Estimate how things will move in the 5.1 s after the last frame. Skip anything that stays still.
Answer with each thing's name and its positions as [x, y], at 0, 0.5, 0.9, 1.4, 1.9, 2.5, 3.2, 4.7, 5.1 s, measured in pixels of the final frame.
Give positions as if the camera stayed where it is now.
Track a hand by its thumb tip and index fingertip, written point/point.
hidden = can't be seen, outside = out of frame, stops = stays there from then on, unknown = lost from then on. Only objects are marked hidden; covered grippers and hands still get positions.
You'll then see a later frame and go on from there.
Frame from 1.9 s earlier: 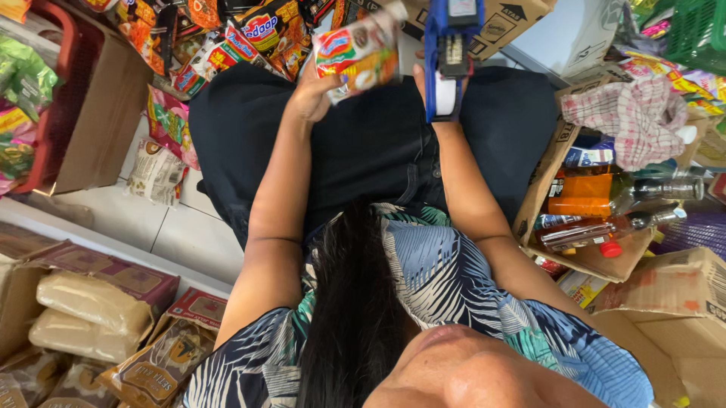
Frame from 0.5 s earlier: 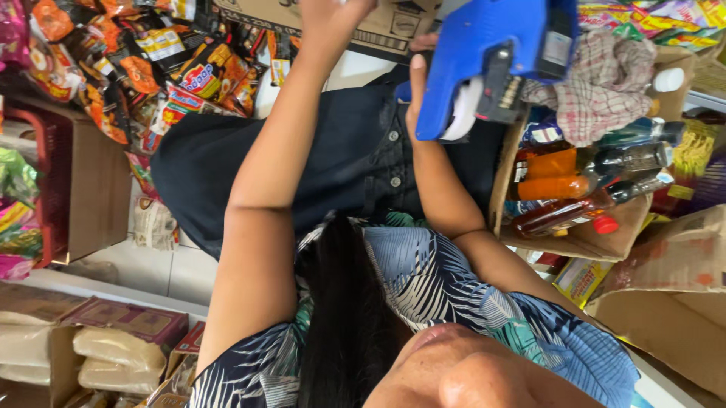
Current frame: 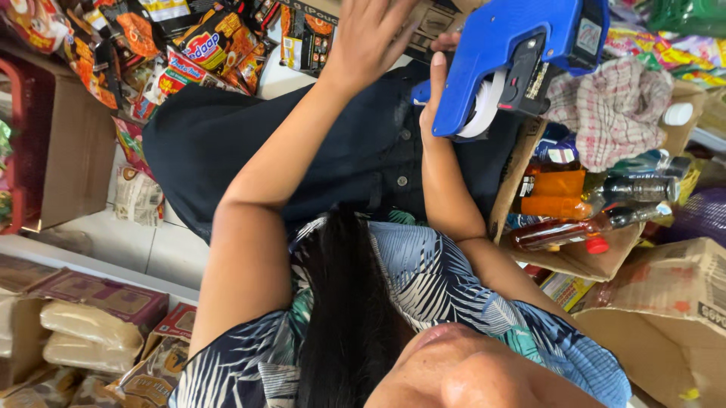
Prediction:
blue price label gun: [513, 59] [457, 46] [434, 45] [404, 48] [426, 45] [396, 70] [372, 87] [382, 69] [384, 59]
black and orange Sedaap noodle packet: [306, 40] [320, 43] [323, 42] [307, 65] [339, 66] [330, 63] [300, 69] hidden hidden
black and orange Sedaap noodle packet: [219, 50] [219, 50] [219, 50] [219, 50] [219, 50] [219, 50] [219, 50] [219, 50] [243, 59]
right hand: [436, 57]/[456, 35] [407, 66]/[423, 44] [393, 67]/[401, 51] [370, 79]/[375, 54] [378, 68]/[389, 37] [376, 80]/[386, 59] [350, 109]/[352, 85] [359, 99]/[361, 77] [359, 93]/[364, 72]

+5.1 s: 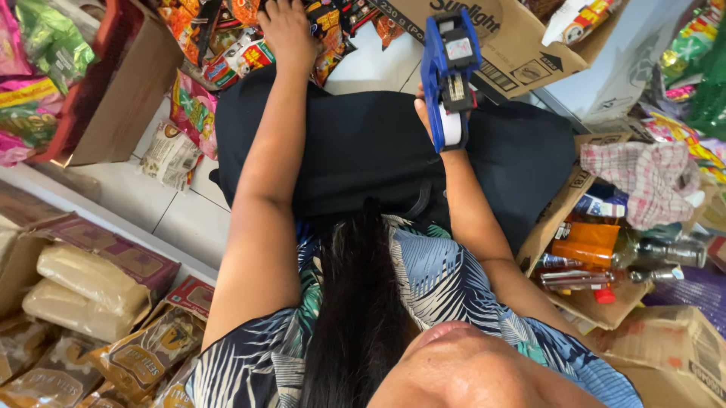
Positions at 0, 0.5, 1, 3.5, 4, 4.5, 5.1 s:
blue price label gun: [451, 77] [450, 72] [435, 77] [569, 98] [598, 92] [594, 57] [530, 32]
black and orange Sedaap noodle packet: [318, 36] [334, 33] [368, 52] hidden hidden hidden hidden
left hand: [308, 39]/[295, 9] [326, 41]/[310, 24] [324, 42]/[352, 38] unknown
right hand: [417, 101]/[429, 83] [418, 98]/[429, 82] [407, 106]/[414, 85] [501, 85]/[522, 66] [534, 79]/[543, 77] [535, 50]/[536, 54] [479, 50]/[498, 47]

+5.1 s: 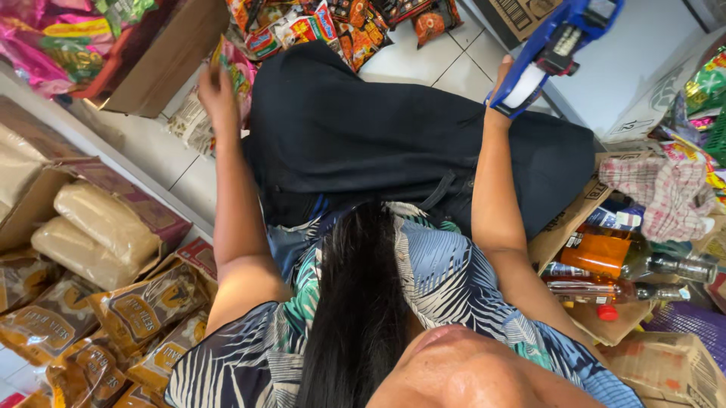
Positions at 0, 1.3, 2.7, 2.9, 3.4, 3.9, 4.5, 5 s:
blue price label gun: [558, 48] [532, 36] [535, 61] [564, 65] outside [689, 23] outside outside
white Indomie noodle packet: [613, 33] [613, 33] [613, 33] [613, 33] [613, 33] [613, 33] outside hidden
black and orange Sedaap noodle packet: hidden hidden [227, 34] outside outside outside outside outside
Sunlight cardboard box of noodles: [520, 20] [520, 20] [520, 20] [520, 20] [520, 20] [520, 20] outside outside
left hand: [231, 67]/[229, 64] [191, 6]/[200, 5] [225, 54]/[196, 30] [246, 2]/outside outside outside outside outside
right hand: [505, 58]/[524, 58] [487, 60]/[503, 61] [495, 81]/[509, 74] [490, 88]/[514, 65] [433, 33]/outside [590, 30]/[637, 9] outside outside

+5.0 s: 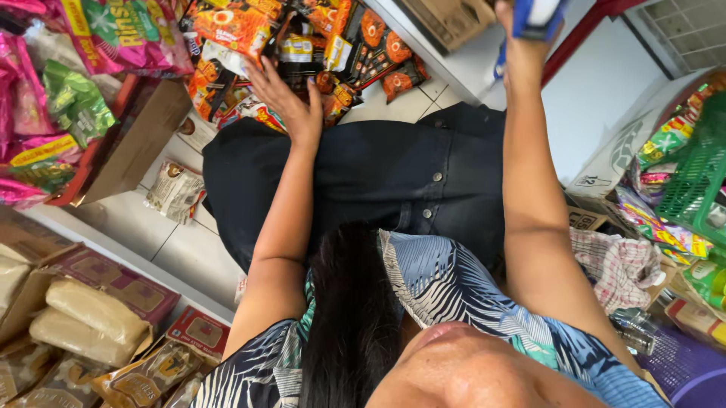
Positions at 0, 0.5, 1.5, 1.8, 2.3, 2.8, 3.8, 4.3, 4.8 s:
blue price label gun: [535, 17] [465, 15] [442, 84] [436, 90] [404, 102] [434, 100] [367, 111] [373, 126] [359, 128]
black and orange Sedaap noodle packet: [338, 40] [338, 40] [330, 49] [327, 71] [353, 116] [365, 130] [309, 101] [305, 103] [304, 108]
Sunlight cardboard box of noodles: [448, 20] [397, 6] hidden hidden hidden hidden hidden hidden hidden
left hand: [309, 79]/[260, 59] [312, 81]/[275, 59] [346, 71]/[312, 36] [334, 96]/[324, 84] [332, 119]/[348, 121] [346, 125]/[370, 147] [296, 108]/[303, 92] [293, 108]/[295, 92] [299, 112]/[297, 96]
right hand: [504, 9]/outside outside [416, 96]/[429, 78] [409, 102]/[422, 83] [378, 119]/[388, 92] [391, 119]/[398, 86] [358, 149]/[360, 133] [358, 161]/[362, 144] [352, 166]/[354, 156]

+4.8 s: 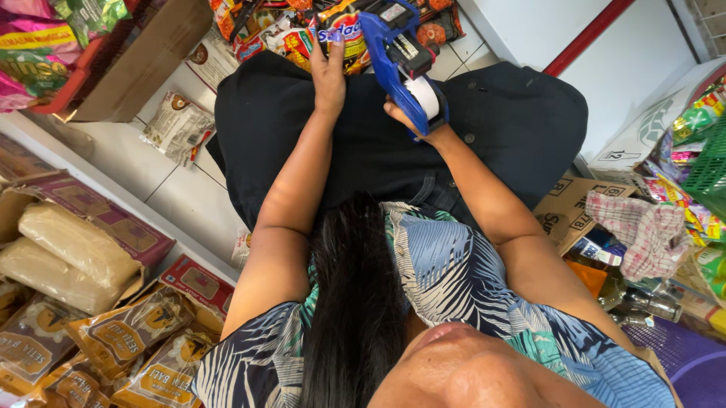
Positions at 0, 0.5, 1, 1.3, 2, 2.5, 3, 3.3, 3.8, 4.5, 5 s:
blue price label gun: [403, 66] [397, 78] [414, 66] [417, 66] [395, 64] [396, 71] [394, 77] [390, 78] [390, 82] [482, 61] [477, 72]
black and orange Sedaap noodle packet: [344, 36] [331, 24] [338, 28] [340, 29] [340, 37] [344, 38] [340, 34] [334, 34] [330, 32] [371, 46] [394, 58]
left hand: [338, 41]/[336, 23] [312, 32]/[322, 22] [320, 31]/[330, 17] [323, 31]/[329, 16] [333, 37]/[334, 22] [333, 39]/[336, 27] [326, 39]/[329, 25] [318, 38]/[326, 26] [308, 36]/[316, 30] [341, 39]/[352, 30] [376, 53]/[369, 36]
right hand: [388, 108]/[392, 97] [387, 121]/[390, 113] [395, 105]/[399, 92] [398, 103]/[403, 90] [382, 104]/[385, 98] [380, 112]/[385, 108] [382, 117]/[386, 109] [380, 119]/[384, 114] [379, 124]/[385, 117] [437, 72]/[446, 54] [436, 71]/[447, 49]

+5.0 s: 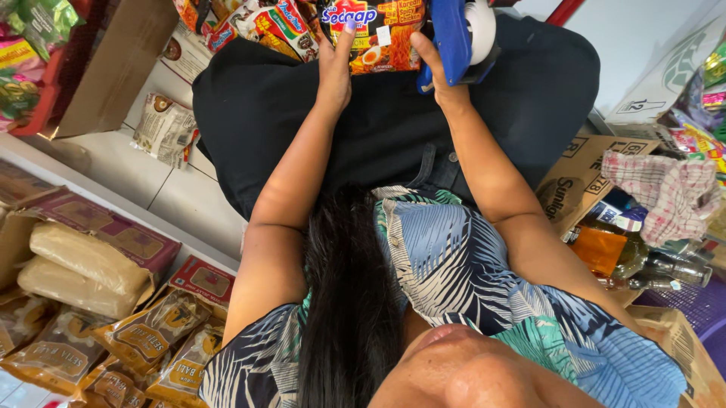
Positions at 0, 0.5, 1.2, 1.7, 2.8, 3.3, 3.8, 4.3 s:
blue price label gun: [461, 36] [455, 40] [441, 43] [440, 43] [498, 31] [584, 7] outside outside
black and orange Sedaap noodle packet: [370, 32] [368, 34] [363, 38] [364, 37] [364, 34] outside outside outside
left hand: [349, 29]/[341, 9] [373, 39]/[323, 6] [362, 33]/[322, 11] [354, 33]/[321, 12] [328, 32]/[302, 13] outside outside outside
right hand: [415, 41]/[426, 13] [412, 42]/[424, 10] [402, 48]/[419, 13] [404, 46]/[418, 13] [456, 29]/outside [538, 4]/outside [497, 8]/outside [417, 45]/[417, 29]

